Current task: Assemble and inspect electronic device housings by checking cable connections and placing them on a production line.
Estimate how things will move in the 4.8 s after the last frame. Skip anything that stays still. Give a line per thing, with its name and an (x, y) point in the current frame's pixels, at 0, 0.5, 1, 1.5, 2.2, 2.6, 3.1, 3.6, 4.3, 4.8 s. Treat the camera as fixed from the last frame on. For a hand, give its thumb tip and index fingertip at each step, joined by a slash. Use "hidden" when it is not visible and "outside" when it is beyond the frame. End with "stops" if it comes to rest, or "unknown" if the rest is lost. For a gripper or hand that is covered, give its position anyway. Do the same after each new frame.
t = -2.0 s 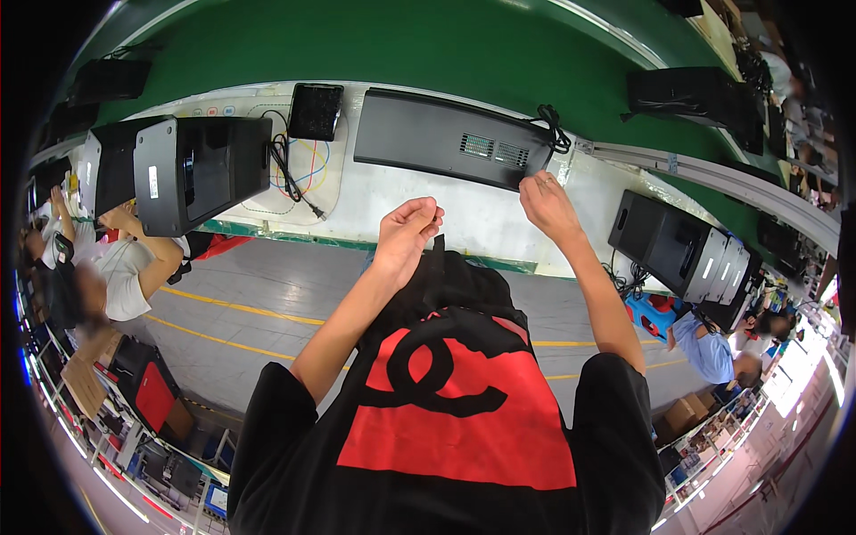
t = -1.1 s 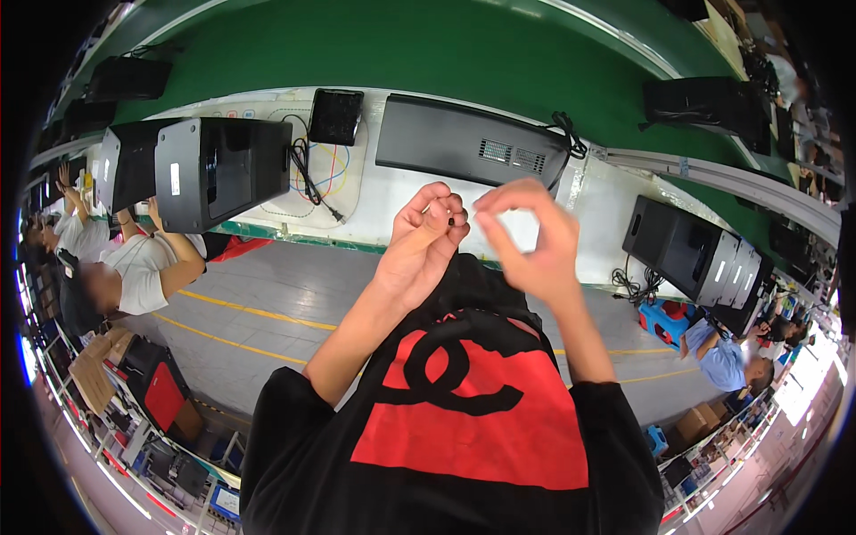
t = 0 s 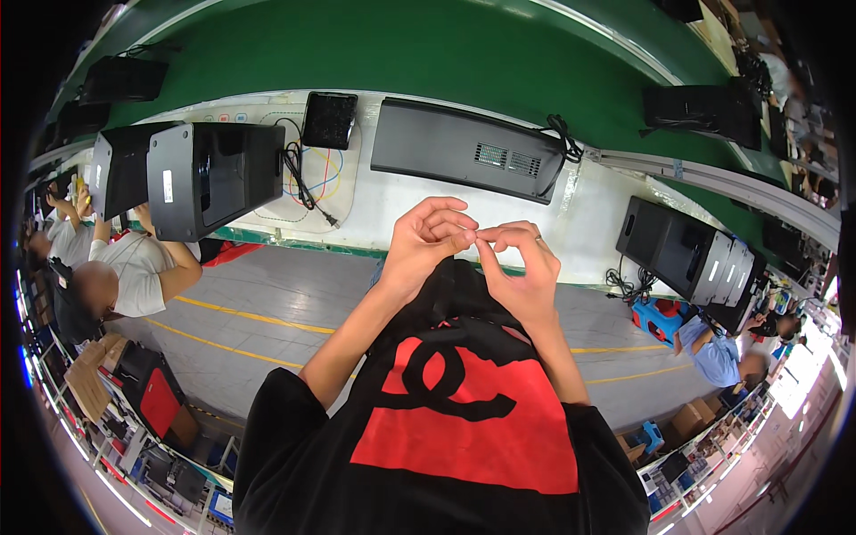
black speaker housing with power cord: (467, 150) (467, 150) (467, 150) (464, 150) (483, 161) (477, 179) stops
left hand: (468, 234)/(465, 207) (393, 212)/(401, 209) (351, 202)/(360, 199) (369, 139)/(381, 132) (363, 157)/(363, 159) (373, 163)/(370, 147) (339, 126)/(331, 116) (324, 130)/(327, 117) (317, 114)/(317, 109) (380, 133)/(387, 121)
right hand: (487, 237)/(501, 241) (474, 180)/(480, 179) (481, 171)/(481, 154) (490, 182)/(500, 179) (565, 213)/(551, 205) (560, 205)/(561, 191) (570, 264)/(575, 251) (568, 262)/(571, 254) (570, 260)/(572, 253) (541, 210)/(542, 201)

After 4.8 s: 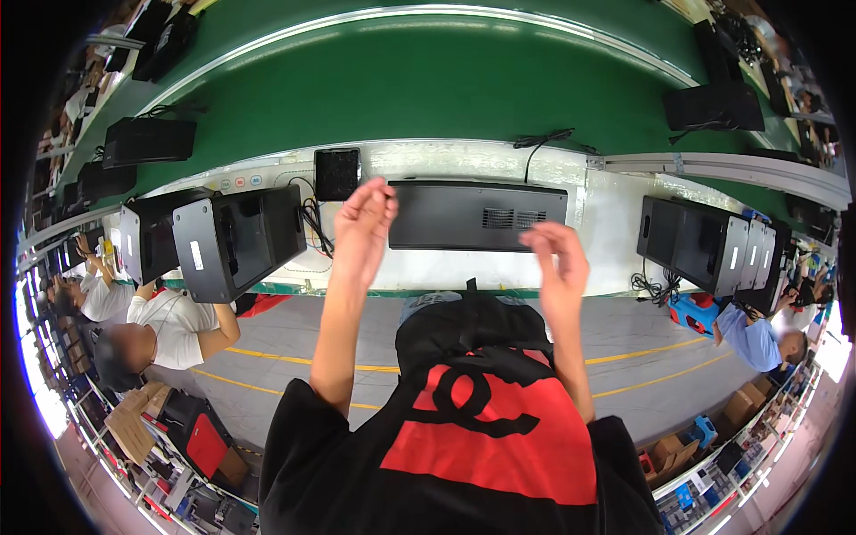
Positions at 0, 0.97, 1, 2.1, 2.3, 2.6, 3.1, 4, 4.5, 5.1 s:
small black plugs: hidden (526, 278) (527, 278) hidden hidden hidden (488, 258) hidden hidden hidden
left hand: (377, 192)/(381, 180) (514, 276)/(515, 258) (514, 276)/(515, 257) (486, 239)/(484, 234) (486, 237)/(483, 230) (470, 227)/(474, 214) (470, 253)/(487, 236) (412, 229)/(427, 234) (395, 232)/(411, 234) (418, 247)/(390, 218)
right hand: (537, 239)/(537, 229) (530, 278)/(550, 277) (530, 277)/(550, 277) (561, 200)/(569, 204) (568, 194)/(568, 185) (562, 194)/(566, 180) (510, 266)/(529, 260) (485, 189)/(487, 183) (486, 184)/(483, 169) (556, 164)/(547, 181)

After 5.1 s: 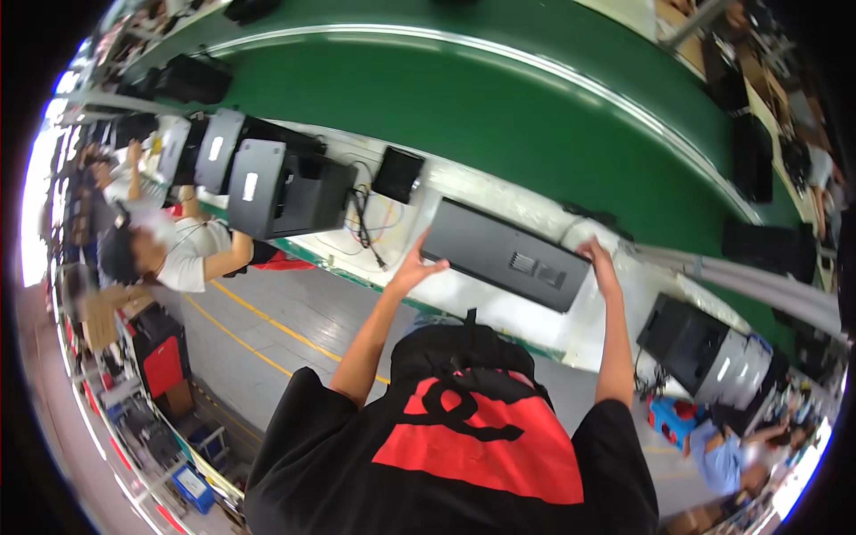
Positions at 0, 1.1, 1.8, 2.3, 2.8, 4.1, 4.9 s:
black speaker housing with power cord: (506, 254) (571, 71) (616, 84) (640, 99) stops
black speaker housing with power cord: (288, 190) (288, 190) (279, 215) (287, 222) (541, 256) (471, 249) (471, 249)
left hand: (448, 264)/(431, 230) (282, 210)/(291, 193) (231, 234)/(240, 211) (194, 298)/(212, 249) (468, 217)/(490, 217) (384, 203)/(392, 200) (239, 162)/(245, 154)
right hand: (593, 236)/(580, 250) (620, 51)/(614, 57) (654, 111)/(650, 109) (440, 248)/(404, 284) (622, 327)/(607, 310) (573, 202)/(563, 213) (552, 222)/(562, 245)

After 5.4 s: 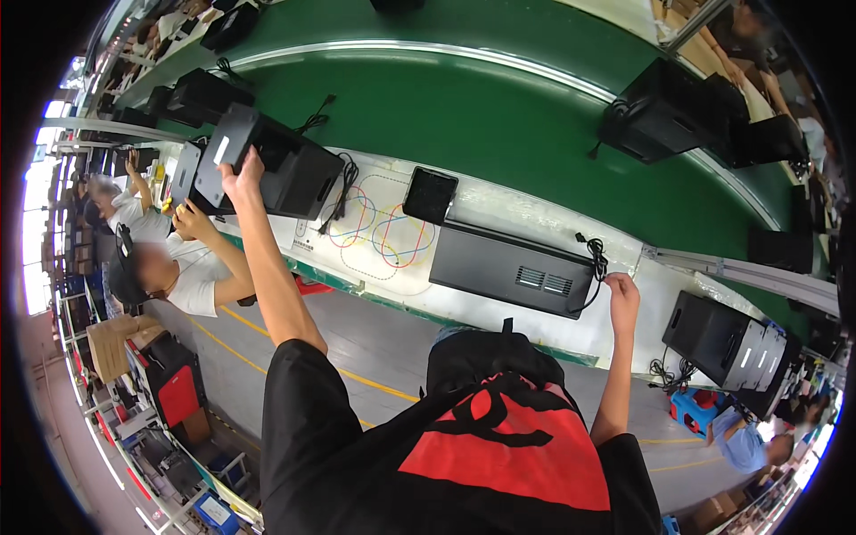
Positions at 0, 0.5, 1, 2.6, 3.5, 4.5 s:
black speaker housing with power cord: (267, 166) (286, 65) (605, 95) (691, 332) (685, 338) (685, 338)
left hand: (212, 163)/(223, 156) (204, 64)/(230, 44) (591, 73)/(629, 88) (701, 344)/(697, 337) (411, 244)/(418, 238) (436, 194)/(429, 187)
right hand: (610, 277)/(605, 277) (597, 249)/(598, 243) (633, 194)/(608, 187) (619, 348)/(612, 342) (562, 210)/(580, 198) (613, 332)/(613, 326)

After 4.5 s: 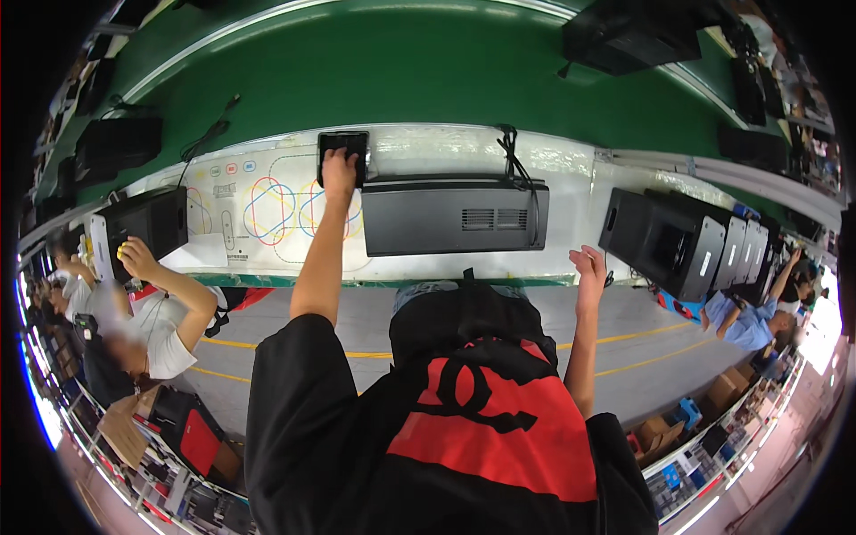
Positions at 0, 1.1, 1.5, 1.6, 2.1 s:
small black plugs: hidden hidden (504, 322) (514, 325) (542, 322)
left hand: (353, 154)/(344, 149) (356, 159)/(367, 161) (489, 323)/(497, 301) (502, 327)/(506, 303) (538, 310)/(540, 294)
right hand: (584, 252)/(583, 246) (584, 266)/(582, 258) (513, 329)/(539, 327) (520, 332)/(548, 333) (549, 322)/(578, 334)

